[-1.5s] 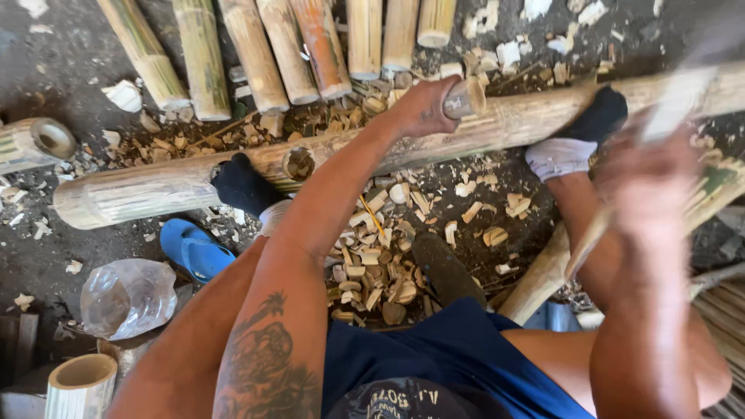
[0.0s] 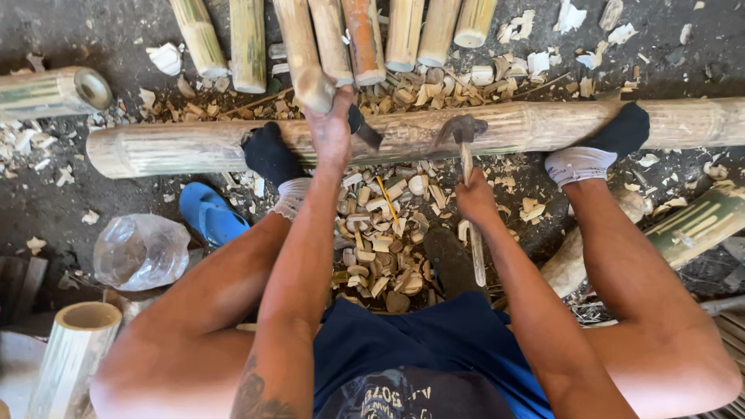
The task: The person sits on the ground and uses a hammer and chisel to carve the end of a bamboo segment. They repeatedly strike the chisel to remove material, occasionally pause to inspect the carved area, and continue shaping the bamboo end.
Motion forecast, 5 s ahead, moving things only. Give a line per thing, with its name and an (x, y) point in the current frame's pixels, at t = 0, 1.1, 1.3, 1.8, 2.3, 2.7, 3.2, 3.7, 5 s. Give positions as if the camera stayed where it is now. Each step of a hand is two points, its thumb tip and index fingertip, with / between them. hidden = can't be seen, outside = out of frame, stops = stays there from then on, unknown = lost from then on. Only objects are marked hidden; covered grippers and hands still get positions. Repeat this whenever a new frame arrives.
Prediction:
claw hammer with wooden handle: (468, 169) (430, 40) (341, 112) (332, 112) (292, 111) (142, 56) (431, 129) (478, 181) (474, 182)
chisel with thick wooden handle: (338, 108) (348, 117) (345, 120) (352, 118) (350, 120) (354, 123) (358, 127) (358, 97) (437, 51)
left hand: (347, 89)/(331, 75) (371, 104)/(359, 97) (367, 105)/(360, 98) (372, 110)/(356, 96) (377, 109)/(366, 100) (380, 112)/(368, 103) (373, 110)/(364, 104) (363, 79)/(360, 73) (461, 38)/(444, 5)
right hand: (461, 184)/(466, 177) (450, 110)/(444, 73) (392, 128)/(389, 109) (367, 117)/(358, 84) (339, 113)/(328, 92) (242, 99)/(228, 72) (452, 162)/(456, 141) (473, 197)/(474, 193) (462, 196)/(464, 193)

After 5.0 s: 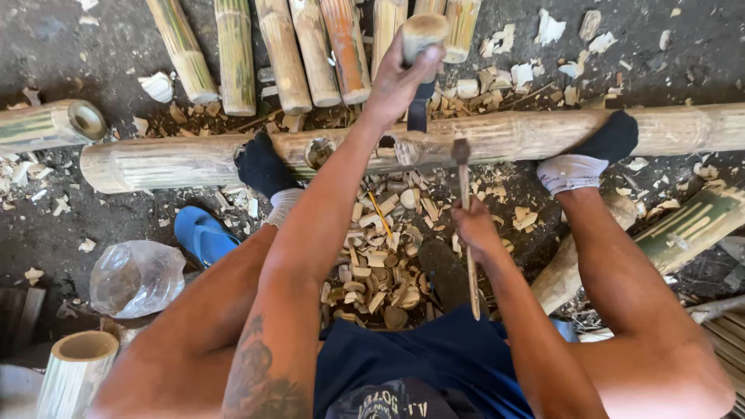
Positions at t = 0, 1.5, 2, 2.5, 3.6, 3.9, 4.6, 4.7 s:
claw hammer with wooden handle: (466, 198) (525, 157) (539, 152) (534, 143) (564, 159) (499, 161) (479, 221) (479, 194)
chisel with thick wooden handle: (421, 76) (466, 116) (478, 122) (485, 118) (478, 124) (473, 126) (468, 192) (451, 119)
left hand: (443, 63)/(426, 32) (473, 141)/(480, 86) (478, 147)/(491, 105) (484, 143)/(499, 108) (478, 149)/(487, 118) (471, 151)/(480, 119) (474, 204)/(487, 173) (479, 151)/(468, 106)
right hand: (455, 212)/(457, 210) (525, 176)/(530, 165) (539, 187)/(543, 175) (535, 177)/(539, 166) (551, 183)/(554, 177) (491, 190)/(494, 181) (465, 203)/(470, 196) (464, 203)/(466, 200)

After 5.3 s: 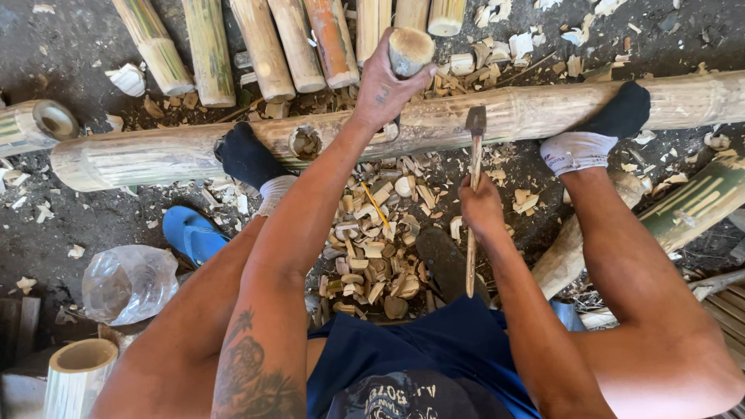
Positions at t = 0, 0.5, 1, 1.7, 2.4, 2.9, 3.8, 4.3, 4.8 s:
claw hammer with wooden handle: (475, 172) (598, 108) (659, 108) (614, 134) (496, 147) (499, 145) outside (568, 23) (434, 49)
chisel with thick wooden handle: (403, 76) (417, 76) (455, 95) (477, 83) (366, 89) (366, 60) (390, 50) (399, 50) (384, 77)
left hand: (436, 68)/(409, 38) (452, 92)/(430, 45) (469, 117)/(470, 76) (481, 113)/(483, 80) (391, 69)/(369, 44) (382, 24)/(343, 10) (407, 39)/(378, 18) (416, 51)/(390, 31) (402, 59)/(379, 46)
right hand: (464, 190)/(465, 186) (562, 149)/(567, 133) (611, 135)/(619, 119) (562, 127)/(569, 115) (490, 171)/(493, 162) (494, 175)/(496, 152) outside outside (462, 83)/(468, 54)

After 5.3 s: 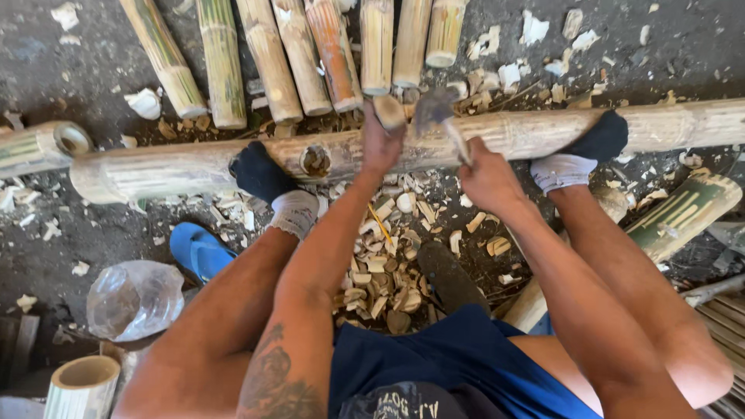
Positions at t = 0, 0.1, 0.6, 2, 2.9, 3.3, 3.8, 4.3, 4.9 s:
claw hammer with wooden handle: (456, 140) (473, 142) (505, 112) (446, 140) (470, 161) (486, 162) (486, 166) (496, 152) (557, 124)
chisel with thick wooden handle: (388, 126) (374, 110) (388, 97) (409, 138) (375, 121) (360, 123) (328, 94) (403, 106) (412, 124)
left hand: (406, 121)/(387, 99) (396, 102)/(380, 85) (407, 86)/(391, 69) (432, 138)/(419, 107) (382, 99)/(348, 97) (374, 102)/(335, 111) (346, 80)/(298, 77) (422, 105)/(416, 81) (434, 128)/(427, 98)
right hand: (467, 170)/(468, 158) (479, 172)/(479, 162) (512, 145)/(510, 131) (476, 156)/(479, 146) (477, 184)/(484, 168) (492, 190)/(495, 179) (484, 189)/(489, 182) (495, 181)/(497, 174) (533, 153)/(546, 143)

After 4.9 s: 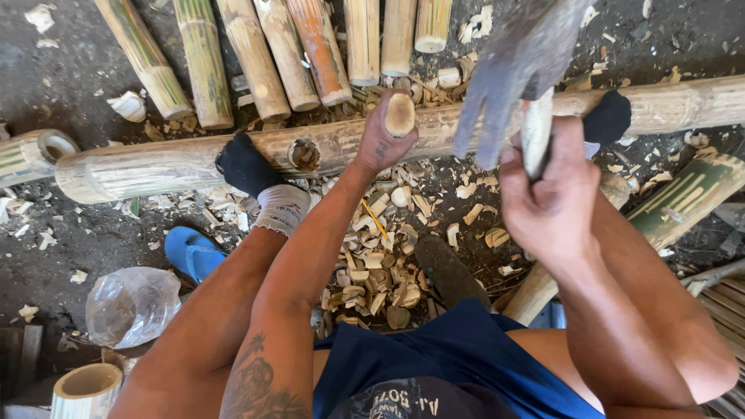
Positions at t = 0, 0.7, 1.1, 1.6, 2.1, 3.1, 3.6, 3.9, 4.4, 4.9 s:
claw hammer with wooden handle: (536, 122) (452, 152) (448, 160) (454, 157) (468, 98) (429, 49) (406, 104) (428, 109) (494, 74) (504, 34)
chisel with thick wooden handle: (395, 123) (402, 140) (405, 144) (371, 78) (364, 74) (358, 80) (372, 117) (376, 75) (368, 85) (366, 86)
left hand: (417, 126)/(409, 96) (421, 158)/(429, 112) (422, 148)/(421, 121) (389, 73)/(369, 49) (384, 69)/(378, 46) (379, 76)/(373, 58) (385, 105)/(372, 87) (401, 85)/(389, 61) (388, 84)/(380, 56) (387, 87)/(381, 61)
right hand: (513, 152)/(525, 142) (463, 181)/(471, 163) (456, 184)/(463, 168) (454, 178)/(456, 170) (467, 133)/(466, 123) (455, 89)/(457, 67) (415, 124)/(420, 101) (434, 140)/(434, 131) (488, 105)/(482, 93) (504, 65)/(500, 43)

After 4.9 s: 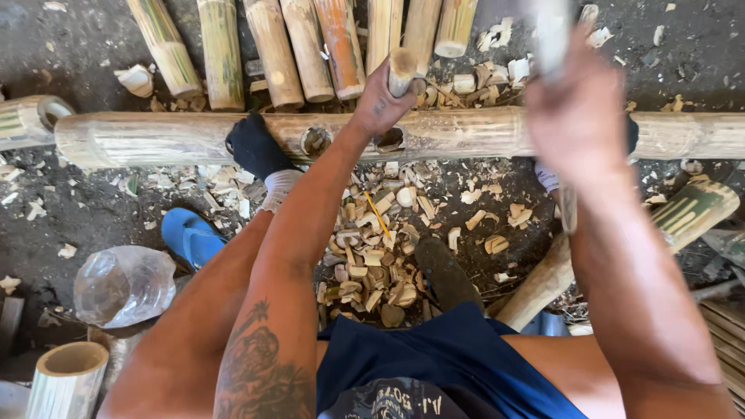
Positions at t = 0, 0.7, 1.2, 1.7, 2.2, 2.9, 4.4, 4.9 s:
claw hammer with wooden handle: (553, 52) (474, 140) (507, 130) (438, 116) (431, 146) (471, 158) (420, 175) (480, 158)
chisel with thick wooden handle: (397, 87) (421, 108) (409, 104) (388, 118) (385, 130) (383, 113) (385, 161) (385, 108)
left hand: (419, 90)/(415, 64) (445, 124)/(441, 102) (434, 111)/(422, 82) (414, 117)/(404, 81) (412, 136)/(408, 102) (414, 106)/(392, 85) (389, 139)/(390, 127) (417, 110)/(394, 86)
right hand: (549, 82)/(548, 61) (470, 165)/(472, 157) (494, 157)/(501, 152) (466, 149)/(464, 130) (446, 176)/(453, 159) (470, 183)/(474, 172) (440, 190)/(443, 175) (478, 185)/(483, 173)

